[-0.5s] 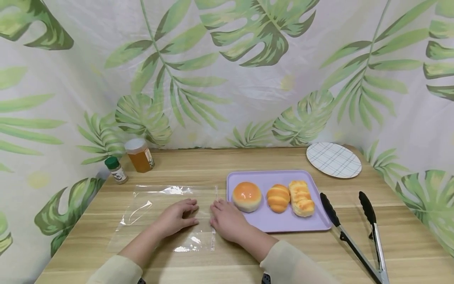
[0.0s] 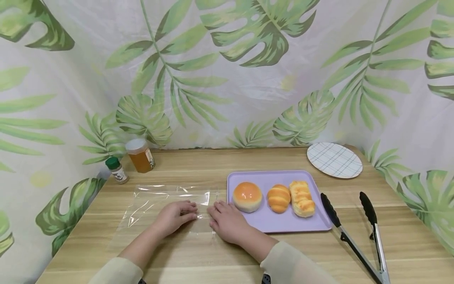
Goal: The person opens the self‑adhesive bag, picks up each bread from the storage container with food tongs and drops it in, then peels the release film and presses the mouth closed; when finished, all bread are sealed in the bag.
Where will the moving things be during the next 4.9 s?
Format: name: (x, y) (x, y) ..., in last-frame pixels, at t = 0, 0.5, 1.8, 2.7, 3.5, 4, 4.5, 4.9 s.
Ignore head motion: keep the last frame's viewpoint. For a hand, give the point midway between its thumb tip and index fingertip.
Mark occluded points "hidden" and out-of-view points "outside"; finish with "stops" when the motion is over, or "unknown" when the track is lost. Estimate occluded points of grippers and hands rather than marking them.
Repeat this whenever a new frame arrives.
clear plastic self-adhesive bag: (168, 217) (167, 213) (172, 213) (175, 214) (173, 208) stops
black and steel food tongs: (360, 236) (360, 236) (360, 236) (364, 239) (357, 215) (295, 213) (280, 212) (277, 211)
left hand: (190, 211) (185, 201) (181, 196) (180, 192) (176, 192) stops
right hand: (202, 214) (201, 215) (223, 204) (355, 237) (355, 227) (300, 220) (282, 218) (279, 216)

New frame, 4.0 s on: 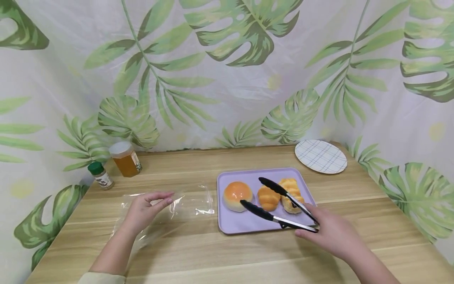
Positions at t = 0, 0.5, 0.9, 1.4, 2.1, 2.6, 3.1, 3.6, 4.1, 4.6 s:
black and steel food tongs: (284, 210) (271, 210) (269, 210) (268, 209) (251, 210) (240, 212) (218, 214) (206, 214) (200, 213) (197, 212)
round glossy bun: (238, 196) (238, 196) (238, 196) (237, 196) (214, 199) (205, 206) (185, 212) (177, 213) (171, 214) (163, 208)
left hand: (166, 196) (164, 196) (164, 197) (164, 197) (168, 197) (171, 198) (175, 201) (178, 202) stops
right hand: (290, 216) (273, 216) (270, 214) (269, 213) (257, 214) (249, 215) (227, 216) (215, 216) (209, 215) (207, 215)

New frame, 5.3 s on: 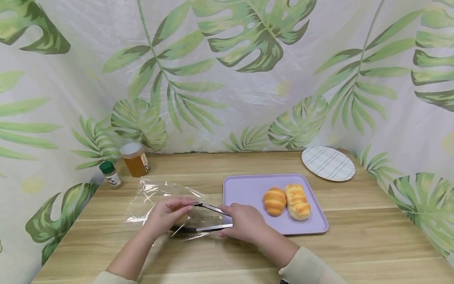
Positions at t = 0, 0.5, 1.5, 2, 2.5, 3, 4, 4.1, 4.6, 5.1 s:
black and steel food tongs: (202, 218) (203, 214) (225, 216) (256, 205) (312, 205) (334, 217) (327, 226) (327, 226) (326, 218) (279, 223)
long ridged yellow bread: (298, 202) (298, 202) (298, 202) (298, 202) (298, 202) (298, 202) (298, 202) (298, 200) (291, 189) (239, 207)
right hand: (210, 220) (208, 215) (233, 219) (263, 210) (316, 215) (337, 229) (332, 239) (331, 238) (331, 231) (289, 226)

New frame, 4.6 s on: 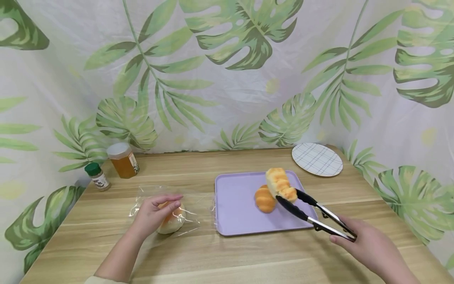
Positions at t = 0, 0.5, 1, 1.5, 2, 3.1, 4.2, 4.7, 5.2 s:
clear plastic self-adhesive bag: (170, 211) (167, 212) (166, 213) (165, 213) (164, 212) (161, 211) (160, 215) (158, 209) (156, 211)
black and steel food tongs: (316, 213) (270, 220) (252, 221) (235, 212) (223, 212) (209, 210) (219, 212) (215, 212) (220, 212)
long ridged yellow bread: (281, 186) (230, 206) (211, 218) (194, 221) (184, 223) (173, 225) (172, 223) (170, 222) (169, 221)
right hand: (320, 226) (281, 222) (263, 219) (244, 207) (233, 205) (218, 204) (231, 208) (225, 208) (231, 208)

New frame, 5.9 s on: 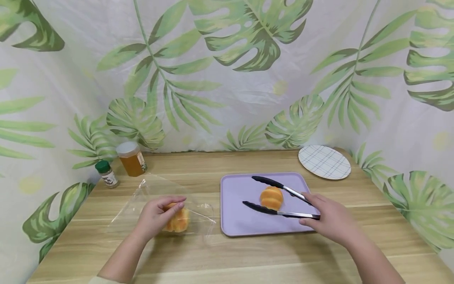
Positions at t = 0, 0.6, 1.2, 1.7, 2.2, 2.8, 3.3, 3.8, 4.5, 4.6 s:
black and steel food tongs: (283, 201) (304, 212) (302, 214) (279, 220) (250, 224) (248, 213) (258, 210) (267, 204) (259, 213) (258, 216)
small striped croissant roll: (272, 200) (272, 200) (270, 203) (241, 215) (212, 228) (210, 209) (218, 205) (226, 194) (218, 208) (218, 212)
long ridged yellow bread: (175, 219) (175, 219) (175, 219) (175, 219) (175, 219) (175, 215) (175, 210) (168, 202) (180, 222) (181, 222)
left hand: (177, 201) (177, 201) (177, 201) (178, 201) (176, 202) (172, 194) (168, 189) (153, 178) (178, 200) (180, 201)
right hand: (291, 206) (311, 220) (310, 222) (289, 225) (260, 220) (258, 216) (267, 214) (275, 209) (267, 216) (268, 219)

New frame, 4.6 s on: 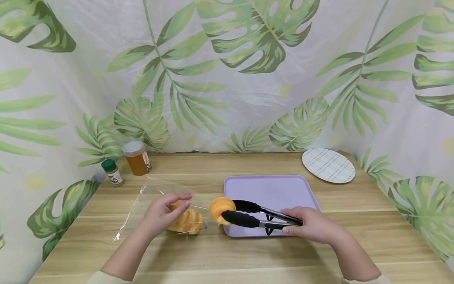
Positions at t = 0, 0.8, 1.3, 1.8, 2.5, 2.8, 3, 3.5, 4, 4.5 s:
black and steel food tongs: (261, 217) (247, 213) (249, 217) (240, 212) (230, 210) (228, 212) (228, 213) (227, 212) (222, 212) (214, 212)
small striped croissant roll: (222, 211) (211, 204) (213, 210) (205, 202) (196, 199) (193, 203) (193, 205) (194, 204) (190, 205) (185, 206)
right hand: (271, 220) (255, 220) (255, 223) (248, 218) (239, 217) (237, 218) (237, 219) (236, 220) (232, 217) (224, 222)

